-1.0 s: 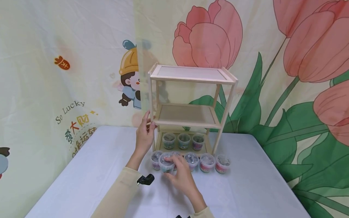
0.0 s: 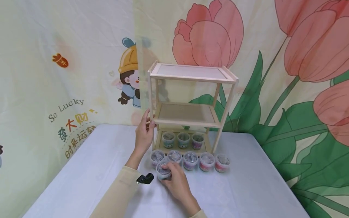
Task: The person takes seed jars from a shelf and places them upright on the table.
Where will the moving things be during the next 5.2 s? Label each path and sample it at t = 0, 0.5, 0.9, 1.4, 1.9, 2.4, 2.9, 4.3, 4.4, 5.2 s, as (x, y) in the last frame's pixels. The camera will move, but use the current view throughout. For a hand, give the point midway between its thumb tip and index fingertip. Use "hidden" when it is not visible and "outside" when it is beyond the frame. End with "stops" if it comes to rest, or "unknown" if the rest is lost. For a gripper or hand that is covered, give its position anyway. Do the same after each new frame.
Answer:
right hand: (161, 176) (162, 176) (163, 176) (167, 173) (171, 150) (168, 140) (165, 141) (165, 137) (165, 137) (170, 142)

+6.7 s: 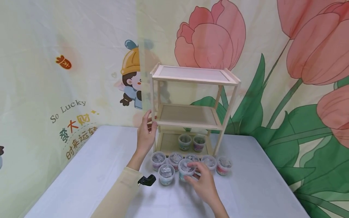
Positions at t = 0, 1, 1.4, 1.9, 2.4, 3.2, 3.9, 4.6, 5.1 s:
clear seed jar with teal label: (187, 169) (184, 174) stops
right hand: (185, 173) (182, 179) (182, 180) (182, 180) (182, 180) (191, 153) (188, 143) (183, 143) (181, 145)

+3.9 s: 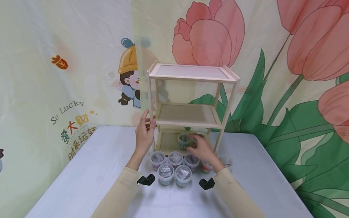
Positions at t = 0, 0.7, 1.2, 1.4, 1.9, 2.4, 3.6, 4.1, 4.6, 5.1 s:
clear seed jar with teal label: (184, 141) (184, 141) (183, 141) (182, 141) (181, 142) (182, 141) (202, 157) (205, 167) (204, 173) (202, 176)
right hand: (187, 142) (182, 142) (180, 144) (180, 145) (179, 145) (181, 143) (203, 162) (205, 174) (205, 179) (203, 183)

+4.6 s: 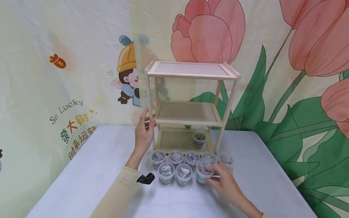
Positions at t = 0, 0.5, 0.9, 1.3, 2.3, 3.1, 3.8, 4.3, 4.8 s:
right hand: (205, 178) (203, 182) (203, 182) (207, 179) (201, 145) (197, 140) stops

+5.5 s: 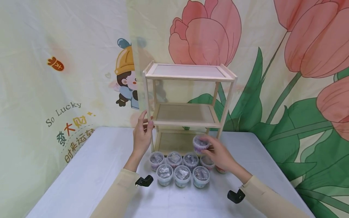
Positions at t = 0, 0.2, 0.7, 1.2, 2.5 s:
clear seed jar with purple label: (201, 144) (206, 148) (214, 154) (221, 162) (220, 176)
right hand: (200, 146) (205, 150) (213, 157) (220, 166) (219, 180)

